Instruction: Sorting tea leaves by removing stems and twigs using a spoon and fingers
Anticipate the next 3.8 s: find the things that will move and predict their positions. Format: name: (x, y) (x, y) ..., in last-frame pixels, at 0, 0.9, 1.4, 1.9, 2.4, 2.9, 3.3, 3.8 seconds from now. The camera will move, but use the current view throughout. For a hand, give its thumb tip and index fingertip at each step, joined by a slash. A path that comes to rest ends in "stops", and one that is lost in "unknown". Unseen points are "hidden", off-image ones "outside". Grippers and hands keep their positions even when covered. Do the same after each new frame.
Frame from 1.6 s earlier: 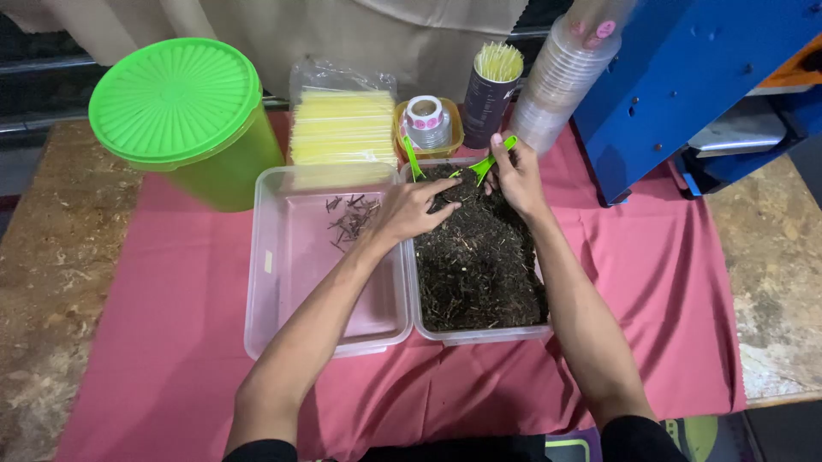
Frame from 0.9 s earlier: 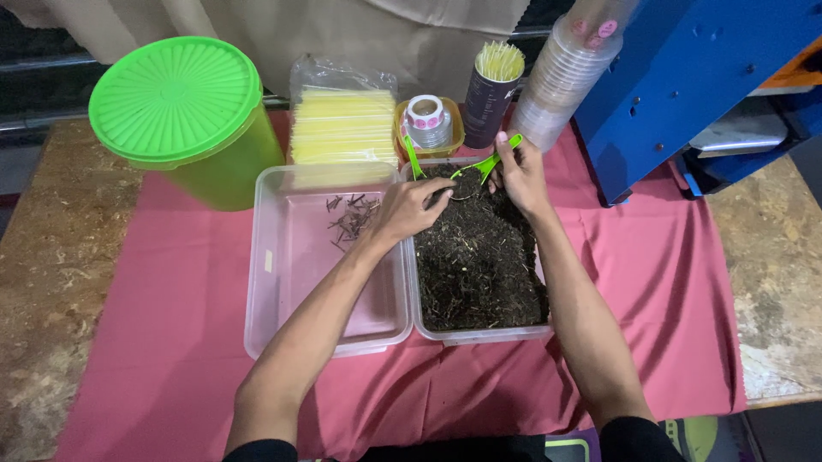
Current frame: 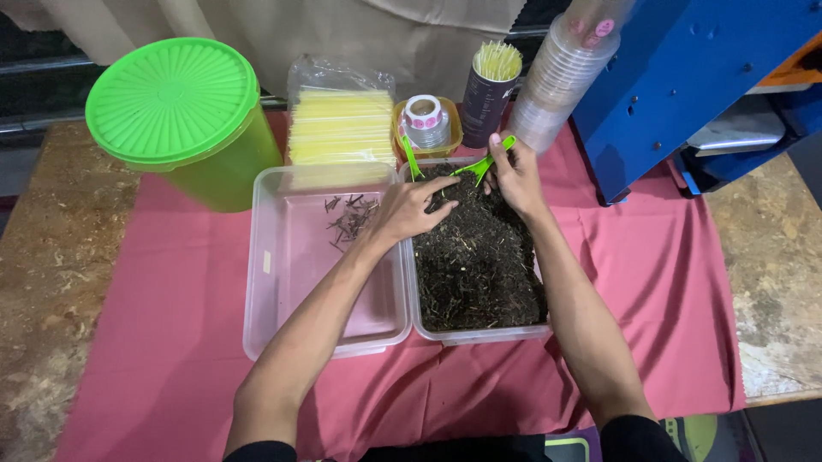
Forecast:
left hand: (454, 206)/(461, 187) (445, 191)/(454, 175) (444, 191)/(448, 184) (438, 193)/(450, 185) (445, 198)/(452, 193) (445, 193)/(450, 187) (438, 188)/(444, 183) (431, 176)/(432, 168)

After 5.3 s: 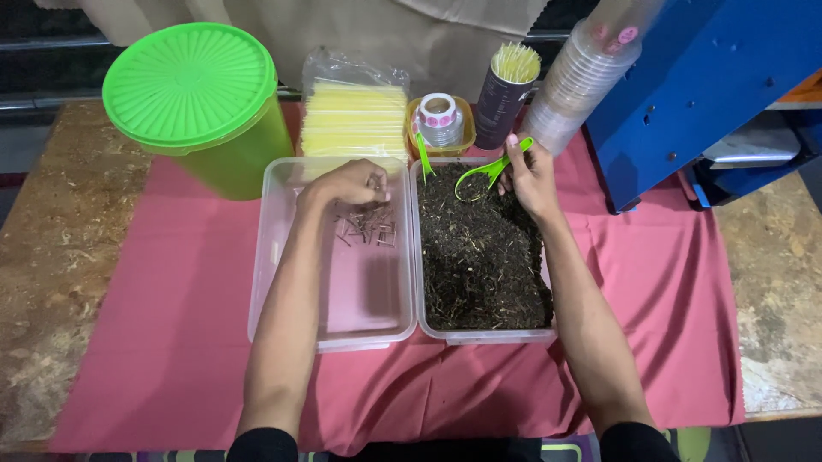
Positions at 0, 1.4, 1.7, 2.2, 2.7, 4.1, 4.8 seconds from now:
left hand: (388, 202)/(384, 200) (456, 190)/(466, 177) (457, 194)/(472, 185) (460, 195)/(470, 186) (457, 199)/(471, 187) (454, 194)/(463, 184) (460, 197)/(465, 191)

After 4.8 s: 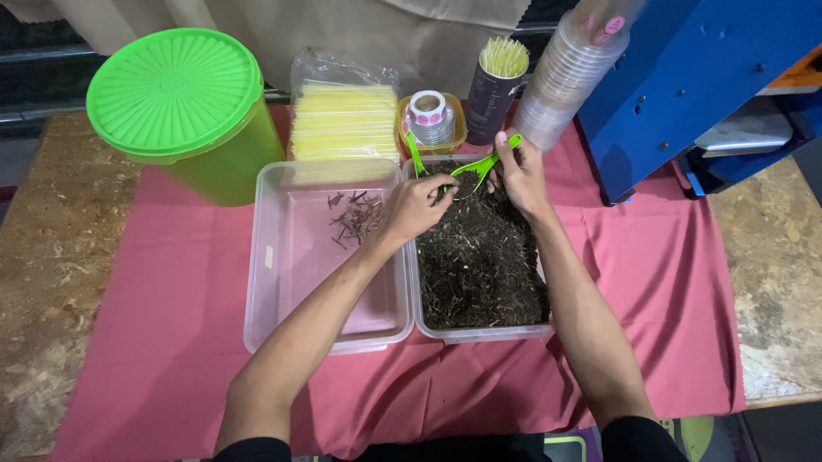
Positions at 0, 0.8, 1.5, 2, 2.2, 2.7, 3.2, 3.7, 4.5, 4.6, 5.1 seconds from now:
left hand: (454, 195)/(458, 188) (444, 175)/(444, 167) (359, 196)/(362, 190) (368, 198)/(371, 195) (409, 193)/(412, 183) (457, 210)/(465, 189) (469, 202)/(473, 188) (461, 205)/(467, 188) (462, 201)/(469, 197) (462, 201)/(468, 197) (451, 192)/(458, 188)

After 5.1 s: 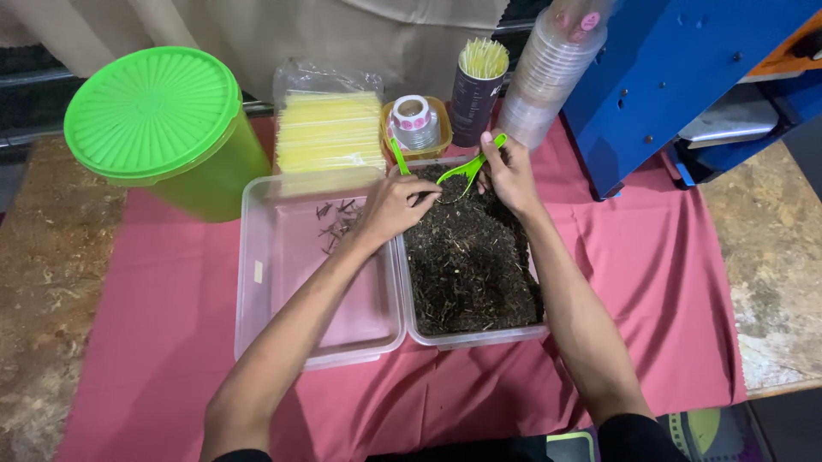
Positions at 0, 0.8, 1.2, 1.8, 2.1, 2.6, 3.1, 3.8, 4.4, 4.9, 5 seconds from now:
left hand: (436, 197)/(443, 192) (356, 217)/(357, 213) (347, 231)/(349, 229) (423, 202)/(431, 182) (438, 202)/(447, 187) (444, 202)/(449, 178) (440, 197)/(446, 191) (452, 203)/(451, 184) (449, 200)/(448, 193) (436, 185)/(444, 182) (430, 188)/(437, 182)

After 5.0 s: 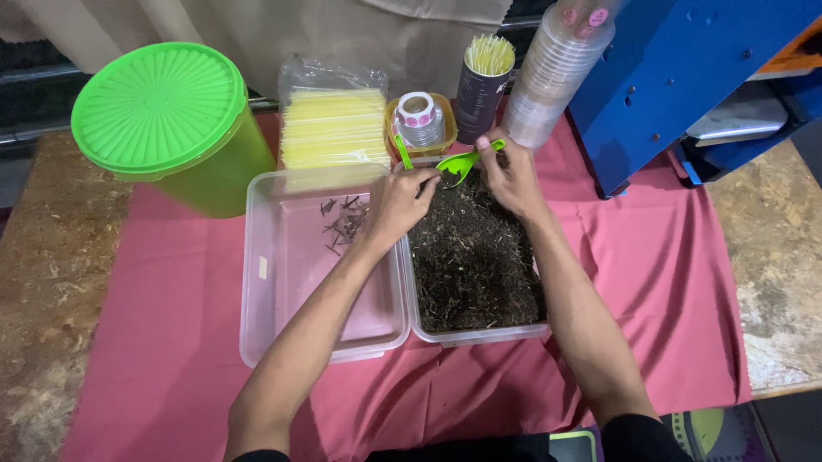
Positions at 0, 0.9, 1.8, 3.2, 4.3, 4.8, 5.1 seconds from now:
green plastic spoon: (467, 159) (464, 161) (471, 154) (514, 150) (467, 163) (452, 213) (440, 270)
left hand: (434, 185)/(441, 179) (419, 186)/(423, 176) (326, 202)/(332, 195) (414, 200)/(421, 195) (406, 183)/(412, 179) stops
right hand: (478, 142)/(472, 150) (474, 144)/(472, 154) (490, 132)/(481, 143) (514, 125)/(522, 139) (483, 154)/(467, 159) (452, 208)/(447, 208) (444, 269)/(428, 276)

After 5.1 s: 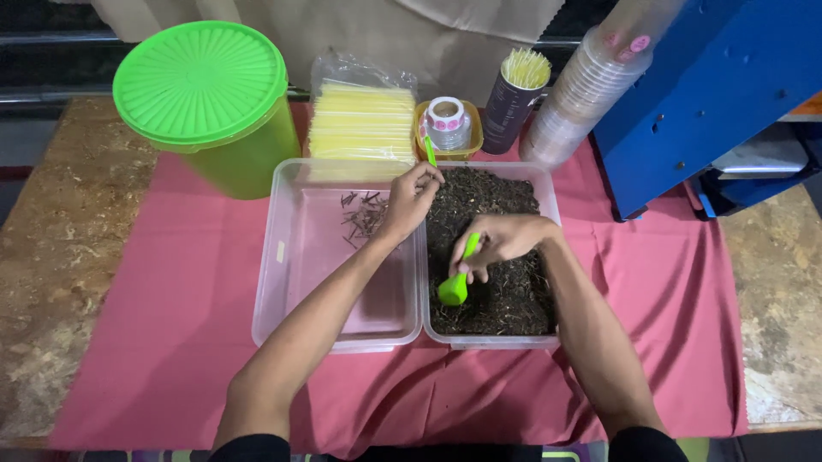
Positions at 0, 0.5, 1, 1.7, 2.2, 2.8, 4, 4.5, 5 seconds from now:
green plastic spoon: (461, 271) (467, 227) (504, 178) (479, 167) (481, 174) (485, 180) (514, 170) (516, 171) (510, 173)
left hand: (436, 183)/(444, 179) (432, 182)/(444, 176) (432, 184)/(443, 176) (435, 185)/(446, 181) (437, 187)/(448, 183) (437, 186)/(448, 183) (449, 204)/(462, 201) (451, 206)/(462, 205) (447, 203)/(449, 195)
right hand: (466, 271)/(449, 276) (465, 227)/(459, 232) (512, 164)/(507, 162) (475, 176)/(476, 157) (498, 184)/(484, 177) (483, 191)/(478, 175) (507, 159)/(513, 170) (506, 158)/(506, 169) (498, 169)/(498, 176)

